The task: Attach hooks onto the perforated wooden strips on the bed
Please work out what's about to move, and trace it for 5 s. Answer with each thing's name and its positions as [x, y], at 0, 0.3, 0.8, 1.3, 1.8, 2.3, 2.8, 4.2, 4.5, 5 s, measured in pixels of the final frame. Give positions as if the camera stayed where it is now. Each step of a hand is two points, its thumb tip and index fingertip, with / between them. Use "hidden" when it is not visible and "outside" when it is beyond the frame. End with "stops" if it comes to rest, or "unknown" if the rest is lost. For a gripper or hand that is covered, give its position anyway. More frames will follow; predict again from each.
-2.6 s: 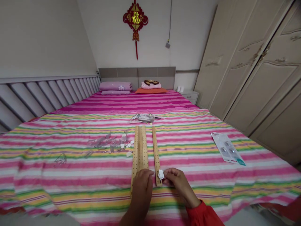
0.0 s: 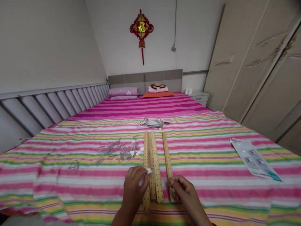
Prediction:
white adhesive hook: [149, 171] [170, 199] [179, 210] [176, 181] [171, 175] [171, 174] [171, 175] hidden hidden hidden
white adhesive hook: [138, 153] [138, 153] [138, 153] [138, 153] [138, 153] [138, 153] [138, 153] [138, 153] [137, 153] [152, 157]
left hand: [144, 174]/[147, 173] [162, 195]/[168, 201] [171, 203]/[179, 209] [163, 180]/[168, 176] [163, 179]/[170, 174] [164, 179]/[172, 172] [165, 179]/[172, 173] [134, 164]/[137, 163] stops
right hand: [171, 178]/[172, 184] [173, 182]/[172, 191] [180, 203]/[181, 206] [178, 178]/[181, 186] [173, 171]/[176, 177] [172, 171]/[175, 176] [172, 171]/[175, 176] [139, 153]/[136, 155] [137, 153]/[135, 154] [151, 156]/[152, 155]

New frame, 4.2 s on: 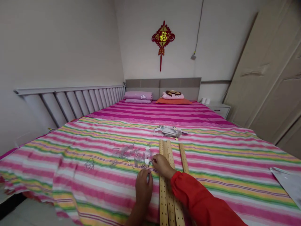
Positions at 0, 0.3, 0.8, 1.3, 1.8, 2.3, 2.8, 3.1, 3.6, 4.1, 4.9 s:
white adhesive hook: [151, 163] [151, 162] [171, 172] [188, 195] [193, 200] [197, 196] [192, 181] stops
left hand: [149, 173]/[152, 173] [149, 174]/[152, 174] [150, 173]/[151, 173] [191, 201]/[184, 192] [196, 201]/[188, 201] [199, 194]/[191, 195] [189, 179]/[187, 179] [186, 179]/[186, 178] [185, 179]/[186, 178] [185, 180]/[185, 176] [157, 160]/[158, 157]
right hand: [154, 162]/[152, 164] [152, 161]/[150, 163] [173, 170]/[174, 169] [193, 195]/[192, 195] [199, 212]/[197, 212] [204, 197]/[199, 196] [194, 178]/[195, 181] [191, 177]/[194, 181] [192, 178]/[194, 182] [191, 178]/[194, 181] [196, 177]/[196, 183]

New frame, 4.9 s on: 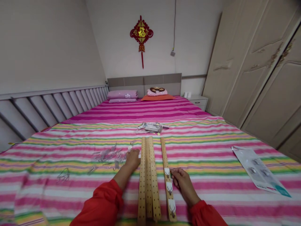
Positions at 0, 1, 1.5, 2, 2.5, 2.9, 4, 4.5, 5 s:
white adhesive hook: [139, 155] [144, 158] [168, 187] [169, 188] [166, 178] [166, 173] [166, 157] stops
left hand: [139, 158]/[140, 155] [143, 159]/[143, 160] [162, 186]/[167, 185] [165, 186]/[169, 184] [168, 183]/[165, 181] [165, 174]/[163, 175] [166, 157]/[165, 159] [166, 158]/[164, 159] [163, 160]/[162, 161]
right hand: [172, 168]/[173, 173] [173, 167]/[174, 172] [168, 172]/[166, 182] [170, 180]/[170, 179] [170, 182]/[172, 184] [174, 177]/[173, 178] [170, 156]/[171, 160] [168, 155]/[169, 158] [167, 157]/[169, 160]

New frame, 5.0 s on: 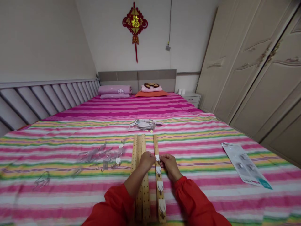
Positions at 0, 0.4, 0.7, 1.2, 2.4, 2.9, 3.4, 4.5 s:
white adhesive hook: [118, 161] [118, 161] [118, 161] [118, 161] [118, 161] [120, 168] [136, 178] [156, 151]
left hand: [155, 158]/[154, 160] [154, 158]/[154, 159] [154, 158]/[154, 159] [154, 158]/[154, 159] [116, 175]/[119, 173] [117, 174]/[121, 173] [129, 173]/[132, 172] [157, 149]/[154, 151]
right hand: [158, 155]/[161, 159] [158, 156]/[161, 159] [158, 156]/[161, 159] [158, 157]/[161, 159] [120, 166]/[121, 164] [122, 166]/[122, 167] [145, 182]/[133, 180] [158, 151]/[159, 154]

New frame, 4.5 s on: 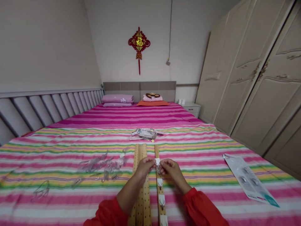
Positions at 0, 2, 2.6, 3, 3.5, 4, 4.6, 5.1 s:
white adhesive hook: [122, 156] [122, 156] [122, 153] [122, 151] [116, 152] [119, 165] [112, 172] [120, 170]
left hand: [159, 160]/[155, 161] [151, 155]/[151, 155] unknown
right hand: [160, 161]/[161, 164] [162, 157]/[164, 164] [161, 157]/[164, 164] [161, 157]/[163, 164] [162, 158]/[164, 165] [127, 172]/[128, 169] [124, 184]/[121, 190] [128, 178]/[129, 181]

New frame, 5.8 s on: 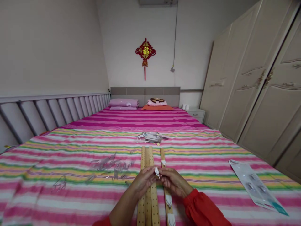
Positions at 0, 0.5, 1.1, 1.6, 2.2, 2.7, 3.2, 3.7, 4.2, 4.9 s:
perforated wooden strip: [166, 183] [166, 183] [166, 183] [165, 178] [166, 179] [168, 191] [170, 202] [170, 202] [170, 200] [169, 196]
white adhesive hook: [171, 220] [171, 220] [171, 220] [168, 204] [168, 206] [171, 215] outside outside outside hidden
white adhesive hook: [168, 200] [168, 200] [168, 200] [166, 186] [166, 186] [169, 201] [172, 213] [173, 213] [172, 213] [172, 211]
white adhesive hook: [166, 175] [166, 175] [166, 175] [165, 174] [165, 174] [167, 184] [168, 194] stops
white adhesive hook: [165, 166] [165, 166] [165, 166] [164, 164] [164, 164] [165, 173] [166, 180] stops
white adhesive hook: [157, 171] [165, 158] [163, 155] [164, 155] [163, 156] [164, 164] [164, 169] [164, 169] [164, 169] [164, 166]
clear adhesive hook: hidden hidden hidden hidden hidden [129, 184] [129, 184] [125, 182] [129, 180] [159, 175]
left hand: [156, 168]/[158, 168] [163, 156]/[163, 156] [164, 156]/[166, 154] [165, 158]/[168, 157] [167, 158]/[168, 157] [168, 168]/[168, 165] [157, 179]/[159, 174] [126, 183]/[126, 178] [128, 180]/[130, 179] [155, 170]/[158, 169]
right hand: [157, 170]/[158, 172] [166, 158]/[168, 161] [165, 155]/[166, 157] stops

